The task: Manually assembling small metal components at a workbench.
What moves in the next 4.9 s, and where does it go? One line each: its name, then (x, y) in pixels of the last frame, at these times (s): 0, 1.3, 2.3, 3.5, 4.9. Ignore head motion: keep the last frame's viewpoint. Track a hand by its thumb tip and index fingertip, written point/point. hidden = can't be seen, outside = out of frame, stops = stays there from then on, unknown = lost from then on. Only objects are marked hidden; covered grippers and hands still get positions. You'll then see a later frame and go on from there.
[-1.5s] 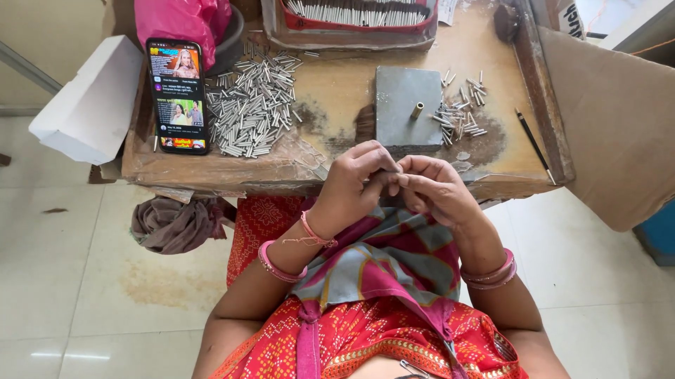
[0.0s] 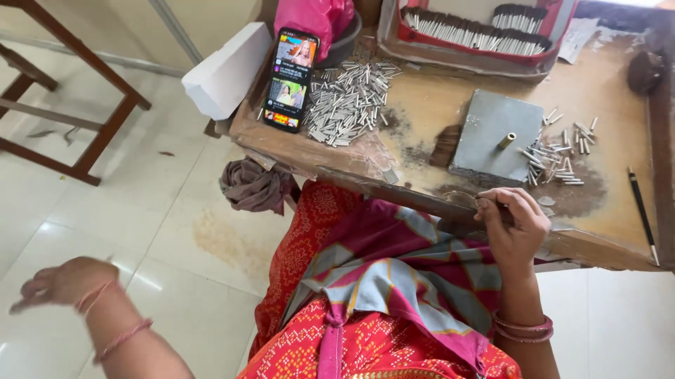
small silver metal tube: hidden hidden hidden (469, 211) (483, 220)
left hand: (108, 251)/(65, 269) (386, 138)/(398, 126) (459, 214)/(467, 204) (465, 215)/(458, 209) (479, 218)/(471, 217)
right hand: (483, 196)/(485, 194) (478, 195)/(481, 194) (477, 218)/(472, 207) (482, 220)/(483, 214) (491, 226)/(502, 221)

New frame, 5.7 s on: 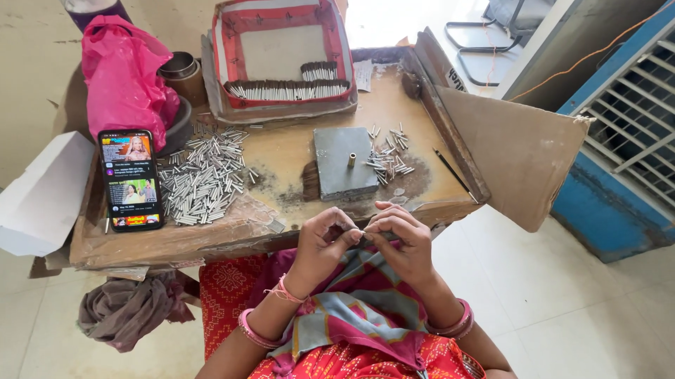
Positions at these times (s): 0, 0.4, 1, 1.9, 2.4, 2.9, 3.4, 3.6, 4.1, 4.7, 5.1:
small silver metal tube: (362, 232) (365, 233) (364, 235) (361, 257) hidden hidden hidden hidden hidden hidden hidden
left hand: (359, 233)/(351, 232) (361, 232)/(352, 236) (360, 235)/(354, 240) (357, 253)/(345, 252) (306, 159)/(303, 150) (302, 151)/(303, 158) (299, 177)/(296, 176) (296, 193)/(294, 181) (306, 196)/(302, 184) (327, 207)/(324, 207) (286, 197)/(289, 186)
right hand: (369, 232)/(373, 230) (370, 234)/(374, 232) (370, 239)/(373, 234) (370, 256)/(368, 249) (375, 168)/(374, 164) (340, 173)/(339, 168) (308, 191)/(305, 183) (308, 192)/(306, 184) (326, 185)/(325, 181) (332, 219)/(330, 208) (337, 212)/(334, 208)

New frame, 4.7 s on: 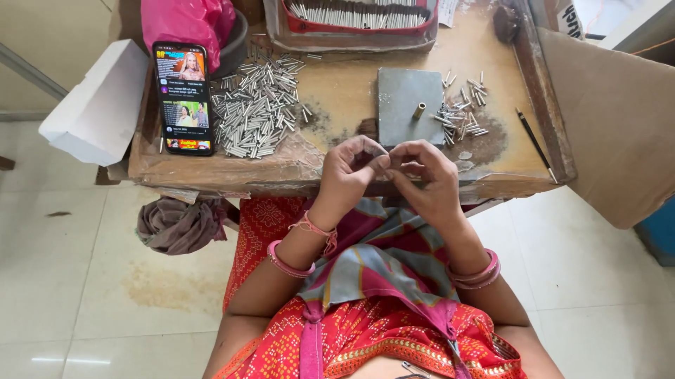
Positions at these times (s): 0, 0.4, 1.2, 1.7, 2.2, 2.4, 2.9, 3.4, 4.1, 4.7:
small silver metal tube: hidden hidden (405, 160) (408, 169) (412, 179) (421, 190) (420, 191) (432, 196) (433, 195) (439, 202)
left hand: (388, 159)/(384, 158) (341, 139)/(346, 128) (387, 169)/(398, 160) (404, 186)/(412, 174) (406, 190)/(412, 185) (415, 195)/(406, 188) (416, 196)/(408, 191) (422, 196)/(418, 193) (427, 197)/(420, 194) (435, 198)/(426, 198)
right hand: (390, 173)/(390, 160) (397, 166)/(395, 161) (414, 162)/(410, 159) (427, 178)/(421, 178) (432, 190)/(430, 185) (438, 190)/(436, 188) (430, 194)/(430, 186) (437, 198)/(441, 181) (442, 198)/(444, 192) (447, 202)/(451, 198)

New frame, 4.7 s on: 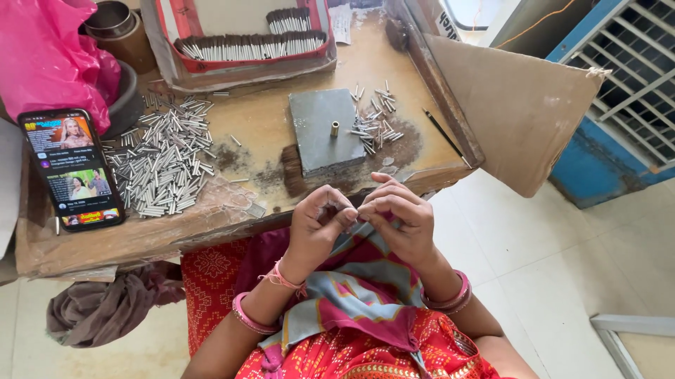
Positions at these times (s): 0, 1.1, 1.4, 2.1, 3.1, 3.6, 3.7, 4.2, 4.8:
small silver metal tube: hidden hidden hidden hidden hidden hidden hidden (310, 178) (325, 194)
left hand: (355, 211)/(347, 213) (283, 153)/(275, 133) (281, 136)/(275, 129) (268, 155)/(263, 145) (304, 186)/(304, 183) (293, 186)/(292, 185) (255, 177)/(258, 170) (298, 188)/(303, 179) (325, 213)/(324, 201)
right hand: (364, 214)/(365, 210) (364, 133)/(364, 124) (304, 150)/(301, 145) (282, 153)/(281, 148) (319, 194)/(315, 184) (323, 196)/(321, 191) (324, 195)/(325, 193) (327, 188)/(328, 188) (344, 204)/(335, 198)

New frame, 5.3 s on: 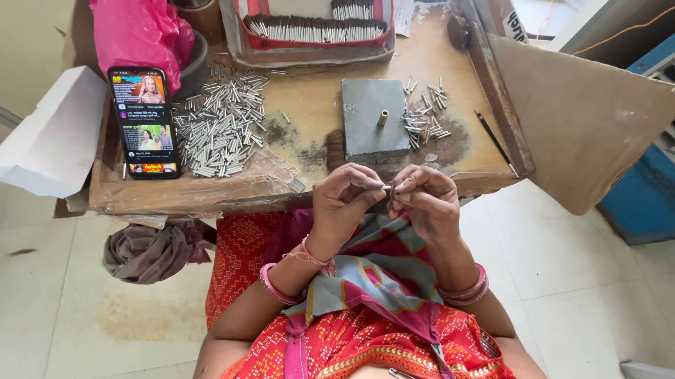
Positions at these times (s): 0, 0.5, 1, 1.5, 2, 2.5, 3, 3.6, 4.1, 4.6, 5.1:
small silver metal tube: (386, 187) (390, 188) (389, 188) (394, 190) (392, 191) (384, 173) hidden hidden hidden hidden hidden
left hand: (382, 193)/(378, 188) (387, 194)/(376, 191) (387, 196)/(378, 192) (387, 193)/(384, 192) (390, 197)/(381, 192) (382, 176)/(380, 184) (343, 159)/(338, 124) (324, 120)/(323, 121) (329, 143)/(326, 136) (364, 168)/(367, 164) (368, 168)/(368, 170)
right hand: (407, 192)/(405, 189) (404, 189)/(403, 186) (399, 194)/(398, 180) (402, 194)/(404, 178) (400, 195)/(401, 187) (390, 184)/(390, 167) (400, 135)/(400, 130) (337, 142)/(336, 134) (339, 132)/(339, 127) (376, 170)/(372, 171) (378, 174)/(378, 167)

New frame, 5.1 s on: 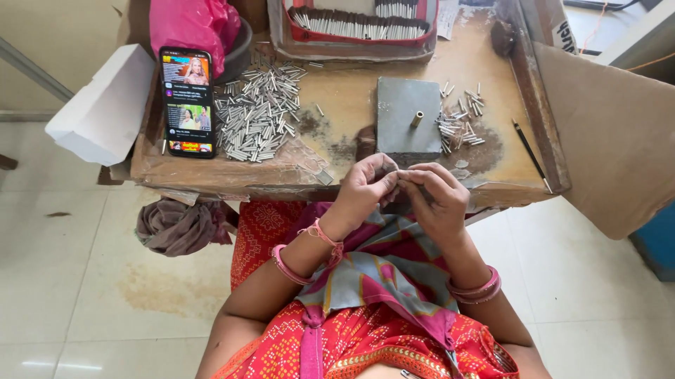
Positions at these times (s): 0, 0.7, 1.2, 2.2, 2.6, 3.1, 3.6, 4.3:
small silver metal tube: (320, 109) hidden hidden (417, 196) (417, 198) (424, 199) (426, 203) (441, 200)
left hand: (396, 172)/(395, 174) (352, 148)/(355, 137) (403, 187)/(411, 177) (411, 200)/(402, 195) (412, 202)/(402, 198) (417, 203)/(409, 197) (423, 203)/(415, 203) (437, 200)/(427, 203)
right hand: (406, 179)/(407, 171) (408, 169)/(408, 169) (422, 180)/(418, 181) (433, 198)/(432, 194) (426, 201)/(427, 198) (433, 202)/(434, 192) (433, 207)/(436, 198) (447, 206)/(449, 199)

